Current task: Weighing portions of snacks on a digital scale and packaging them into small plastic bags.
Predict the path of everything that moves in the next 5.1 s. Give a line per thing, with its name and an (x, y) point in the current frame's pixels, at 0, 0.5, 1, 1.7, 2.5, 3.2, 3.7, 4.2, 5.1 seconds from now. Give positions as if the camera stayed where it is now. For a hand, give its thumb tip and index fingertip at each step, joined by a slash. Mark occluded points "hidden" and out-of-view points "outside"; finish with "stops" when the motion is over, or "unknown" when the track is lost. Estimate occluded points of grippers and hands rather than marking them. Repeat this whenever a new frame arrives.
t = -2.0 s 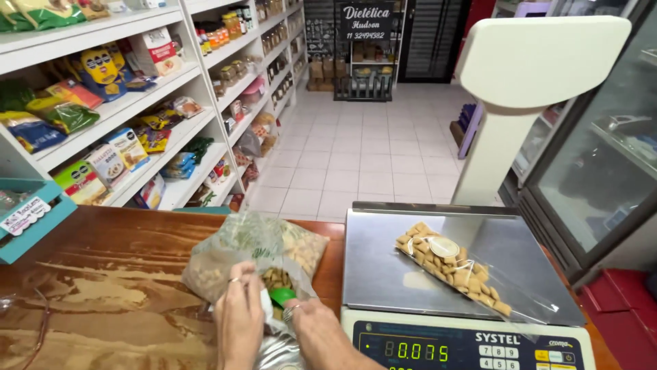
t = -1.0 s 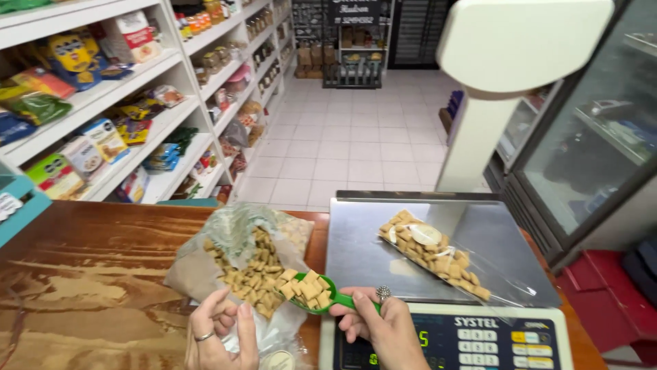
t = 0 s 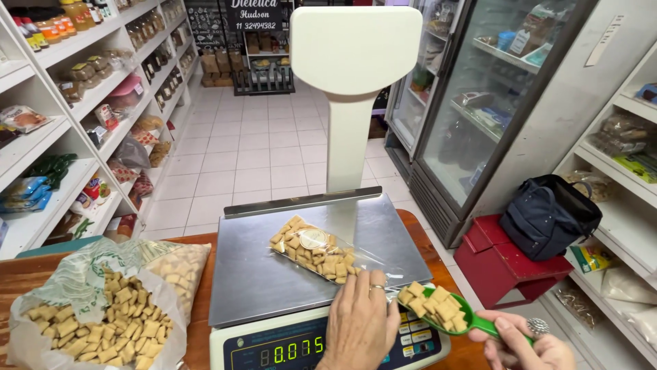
green plastic scoop: (447, 313) (405, 285) (350, 184) (369, 214) hidden hidden hidden hidden hidden
small clear bag of snacks: (319, 252) (319, 249) (330, 215) (287, 235) (321, 247) (321, 247) (335, 254) (333, 236) (312, 218)
left hand: (391, 301)/(381, 282) (376, 286)/(378, 270) (318, 174)/(317, 183) (341, 196)/(343, 203) unknown
right hand: (505, 324)/(485, 320) (442, 282)/(422, 282) (346, 157)/(372, 171) (389, 211)/(391, 208) unknown

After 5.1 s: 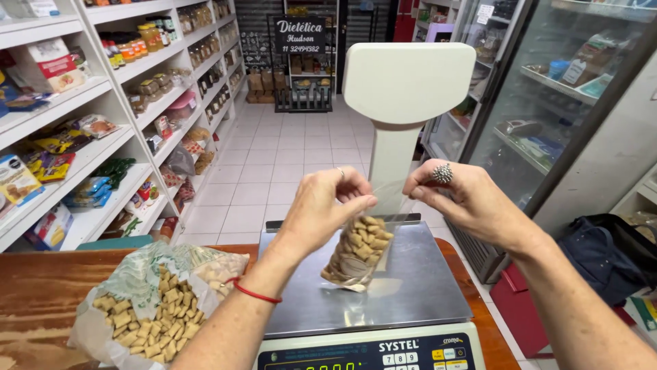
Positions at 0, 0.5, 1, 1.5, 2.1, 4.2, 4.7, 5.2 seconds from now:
small clear bag of snacks: (359, 247) (372, 257) (376, 265) (371, 275) (376, 262) (355, 247) (345, 247) (340, 249)
left hand: (372, 202)/(369, 197) (374, 214)/(369, 194) (406, 239)/(406, 232) (393, 220)/(385, 231) (389, 222)/(386, 220) unknown
right hand: (417, 191)/(411, 193) (381, 220)/(392, 156) (372, 211)/(369, 203) (389, 205)/(388, 194) (390, 241)/(386, 204) (360, 222)/(362, 223) (347, 220)/(350, 220) (344, 227)/(344, 224)

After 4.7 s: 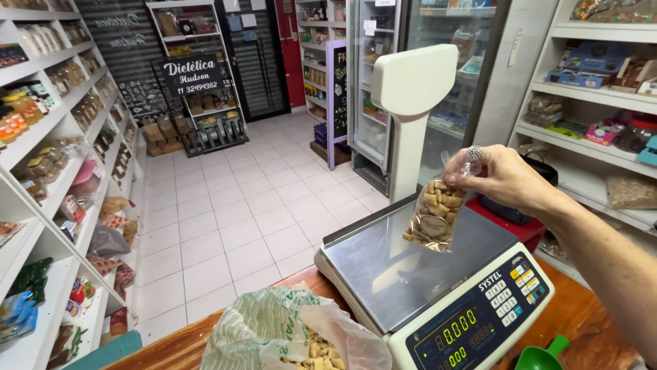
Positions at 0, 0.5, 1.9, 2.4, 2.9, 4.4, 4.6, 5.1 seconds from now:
small clear bag of snacks: (435, 212) (432, 215) (458, 216) (455, 217) (454, 217) (452, 222) (453, 222) (455, 230)
metal tin wrapped with twine: hidden hidden (382, 262) (382, 271) (399, 271) stops
right hand: (450, 182)/(449, 182) (450, 188)/(444, 187) (476, 191)/(469, 191) (469, 193)/(461, 193) (461, 191)/(453, 189) (451, 199)/(445, 197) (452, 198)/(446, 196) (453, 208)/(448, 206)

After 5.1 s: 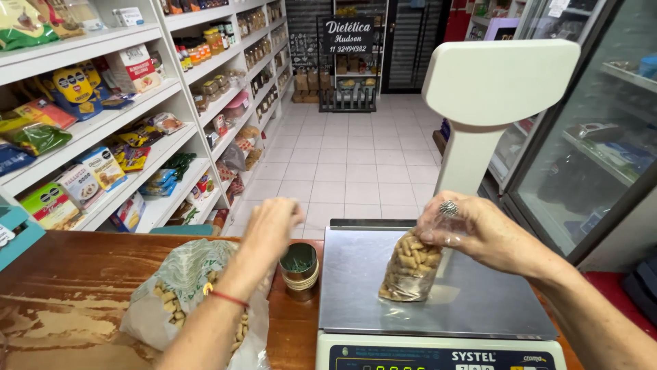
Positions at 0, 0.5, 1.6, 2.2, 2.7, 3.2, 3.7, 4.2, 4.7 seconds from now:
small clear bag of snacks: (412, 266) (406, 265) (413, 273) (409, 278) (414, 285) (409, 270) (404, 272) stops
small twist tie: hidden (403, 220) hidden hidden hidden hidden hidden hidden (404, 236)
left hand: (301, 218)/(298, 220) (403, 223)/(400, 228) (427, 225)/(424, 212) (426, 226)/(421, 219) (433, 240)/(435, 225) (431, 227)/(427, 216) (412, 227)/(407, 219) (396, 221)/(404, 219) (391, 226)/(398, 230)
right hand: (422, 242)/(420, 238) (412, 236)/(412, 233) (418, 243)/(417, 211) (432, 221)/(427, 214) (413, 242)/(424, 231) (413, 237)/(409, 214) (419, 229)/(414, 219) (398, 249)/(405, 223) (412, 235)/(409, 229)

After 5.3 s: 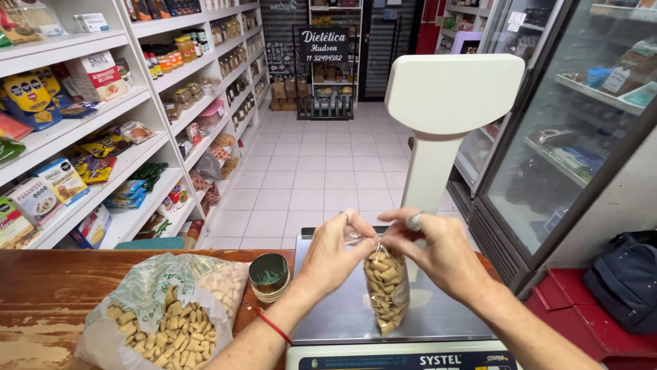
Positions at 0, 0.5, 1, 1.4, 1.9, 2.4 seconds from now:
small twist tie: (379, 245) (380, 235) (389, 237) (403, 236) (400, 240) (397, 238)
left hand: (374, 245)/(372, 235) (373, 228)/(368, 203) (378, 240)/(371, 209) (395, 235)/(402, 217) (391, 238)/(390, 228) (390, 237)/(390, 230)
right hand: (385, 241)/(379, 217) (384, 232)/(392, 236) (411, 238)/(398, 228) (404, 233)/(419, 254) (421, 246)/(408, 227) (425, 249)/(406, 228)

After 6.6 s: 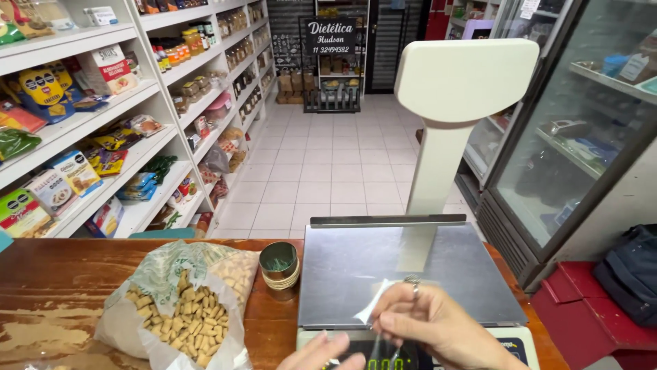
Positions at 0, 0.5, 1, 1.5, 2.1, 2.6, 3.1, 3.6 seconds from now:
green plastic scoop: hidden hidden hidden hidden hidden hidden (349, 350) (214, 297)
empty clear plastic bag with label: (372, 313) (379, 296) (391, 276) (383, 273) (397, 248) (338, 208) (185, 249) (81, 283)
left hand: outside/(356, 358) (386, 307)/(372, 249) (402, 249)/(370, 237) (377, 262)/(376, 261) (370, 241)/(374, 234) (327, 221)/(328, 217) (114, 287)/(106, 282) (79, 286)/(83, 284)
right hand: (382, 323)/(376, 318) (393, 302)/(406, 301) (398, 266)/(412, 271) (395, 276)/(386, 286) (394, 281)/(402, 292) unknown

